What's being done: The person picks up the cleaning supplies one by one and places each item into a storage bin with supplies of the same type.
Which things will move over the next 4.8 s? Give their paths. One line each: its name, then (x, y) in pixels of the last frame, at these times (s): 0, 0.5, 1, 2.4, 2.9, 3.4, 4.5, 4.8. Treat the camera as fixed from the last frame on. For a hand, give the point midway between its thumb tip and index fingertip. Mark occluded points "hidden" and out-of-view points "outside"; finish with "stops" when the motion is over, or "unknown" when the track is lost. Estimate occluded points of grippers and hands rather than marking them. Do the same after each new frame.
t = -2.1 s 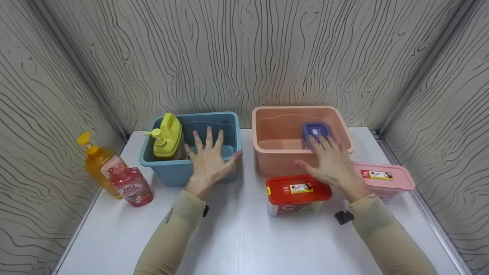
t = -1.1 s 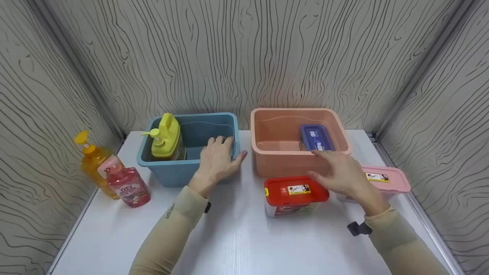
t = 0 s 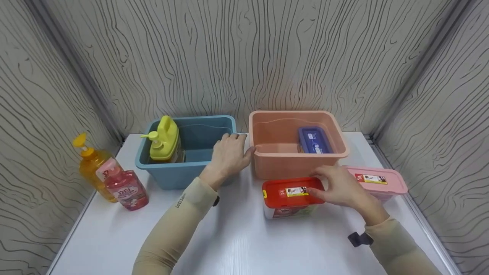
detergent tub with red lid: (293, 197) (293, 197) (293, 198) (292, 197) (292, 197) (292, 197) (297, 188) (301, 183)
left hand: (256, 148) (264, 144) (268, 145) unknown
right hand: (311, 189) (308, 194) (302, 200) (297, 202) (297, 202) (295, 202) (305, 193) (309, 188)

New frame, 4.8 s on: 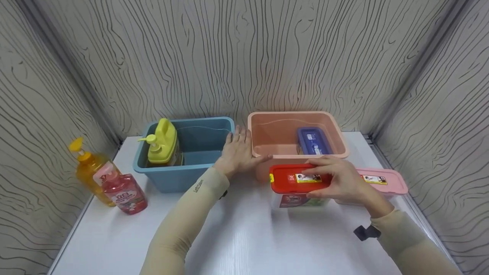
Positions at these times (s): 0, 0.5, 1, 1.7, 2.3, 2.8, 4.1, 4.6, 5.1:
detergent tub with red lid: (301, 185) (304, 177) (306, 165) (307, 148) (302, 133) (296, 125) (286, 120) (281, 122) (281, 125)
right hand: (309, 190) (314, 181) (317, 169) (318, 150) (312, 134) (305, 126) (294, 122) (288, 124) (287, 127)

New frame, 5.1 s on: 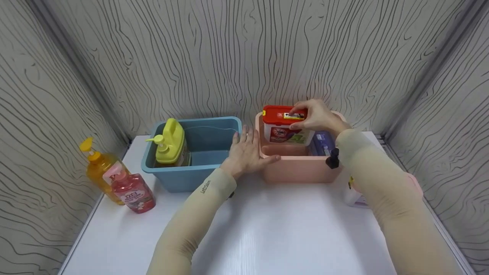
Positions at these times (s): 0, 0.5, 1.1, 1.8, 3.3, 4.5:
detergent tub with red lid: (289, 125) (287, 127) (286, 132) (285, 133) (284, 139) (285, 140)
right hand: (296, 128) (294, 130) (293, 133) (291, 134) (290, 143) (298, 138)

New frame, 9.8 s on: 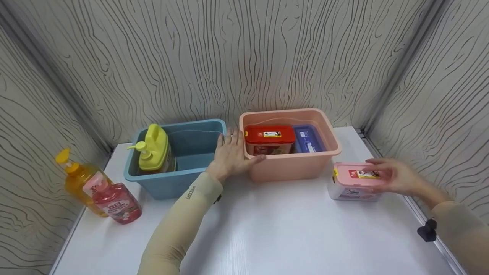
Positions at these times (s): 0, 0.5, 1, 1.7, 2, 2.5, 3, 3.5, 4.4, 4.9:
detergent tub with pink lid: (362, 181) (360, 181) (360, 182) (358, 182) (359, 182) (362, 178) (364, 177) (361, 170) (349, 155) (340, 148)
right hand: (370, 187) (370, 187) (368, 188) (368, 186) (369, 185) (372, 183) (374, 181) (373, 176) (362, 159) (353, 150)

